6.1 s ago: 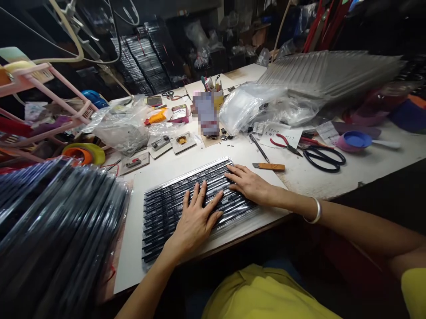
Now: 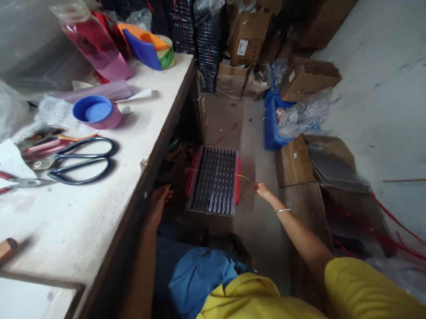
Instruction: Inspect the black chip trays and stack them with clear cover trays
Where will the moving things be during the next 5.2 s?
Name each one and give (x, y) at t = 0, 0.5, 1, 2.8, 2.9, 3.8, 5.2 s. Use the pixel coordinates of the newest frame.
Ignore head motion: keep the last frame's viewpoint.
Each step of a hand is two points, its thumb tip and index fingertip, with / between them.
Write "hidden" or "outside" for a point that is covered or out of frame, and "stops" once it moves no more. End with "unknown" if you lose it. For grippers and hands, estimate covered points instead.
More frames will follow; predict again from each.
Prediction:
thin yellow strap: (245, 178) (233, 195) hidden hidden hidden hidden hidden
left hand: (171, 184)/(172, 187) outside/(156, 304) unknown

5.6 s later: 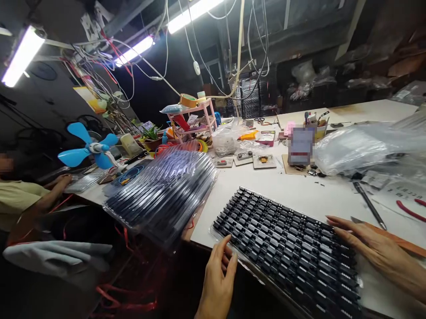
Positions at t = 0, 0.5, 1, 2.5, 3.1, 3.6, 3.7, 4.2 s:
black chip tray: (286, 244) (276, 238) (273, 229) (277, 235) (272, 226) (273, 222) (273, 225) (282, 227)
left hand: (234, 253)/(231, 237) (240, 209)/(232, 197) (296, 198)/(288, 190) (216, 214)/(216, 209) (213, 211)/(215, 204) (213, 208)/(217, 202) (210, 210)/(218, 205) (222, 219)/(223, 204)
right hand: (339, 232)/(326, 220) (323, 272)/(311, 255) (225, 306)/(219, 259) (366, 242)/(351, 234) (359, 227)/(325, 213) (345, 227)/(333, 222) (348, 233)/(348, 228) unknown

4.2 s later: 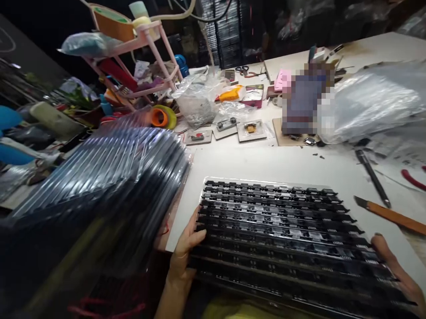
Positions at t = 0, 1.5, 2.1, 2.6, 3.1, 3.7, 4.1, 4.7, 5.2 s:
black chip tray: (283, 237) (265, 220) (272, 220) (272, 217) (262, 211) (264, 207) (265, 204) (267, 209) (262, 207)
left hand: (201, 228)/(201, 202) (199, 225)/(197, 205) (201, 227)/(199, 203) (201, 224)/(202, 202) (197, 219)/(196, 202) (200, 222)/(199, 202) (199, 223)/(198, 202) (198, 231)/(197, 209) (200, 227)/(198, 207)

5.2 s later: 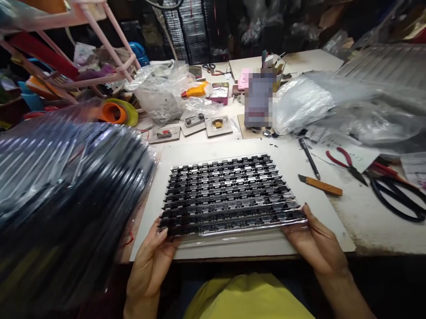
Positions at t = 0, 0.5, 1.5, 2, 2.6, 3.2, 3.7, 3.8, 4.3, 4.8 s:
left hand: (167, 227)/(165, 206) (164, 225)/(161, 206) (151, 228)/(158, 209) (154, 228)/(160, 223) (153, 229)/(169, 227) (154, 228)/(166, 224) (152, 228)/(163, 211) (151, 227)/(164, 212) (140, 225)/(161, 225) (141, 223)/(161, 218)
right hand: (301, 200)/(291, 193) (305, 202)/(293, 191) (307, 205)/(293, 197) (303, 206)/(293, 195) (303, 208)/(292, 211) (305, 210)/(299, 213) (310, 207)/(294, 214) (311, 207)/(293, 215) (321, 205)/(295, 217) (330, 208)/(301, 215)

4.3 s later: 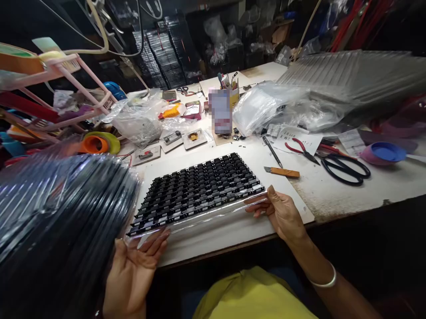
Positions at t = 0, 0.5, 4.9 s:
black chip tray: (197, 191) (199, 189) (207, 210)
left hand: (125, 240)/(143, 234) (125, 238)/(140, 228) (138, 223)/(140, 209)
right hand: (267, 187)/(254, 201) (272, 187)/(258, 198) (265, 200)/(262, 189)

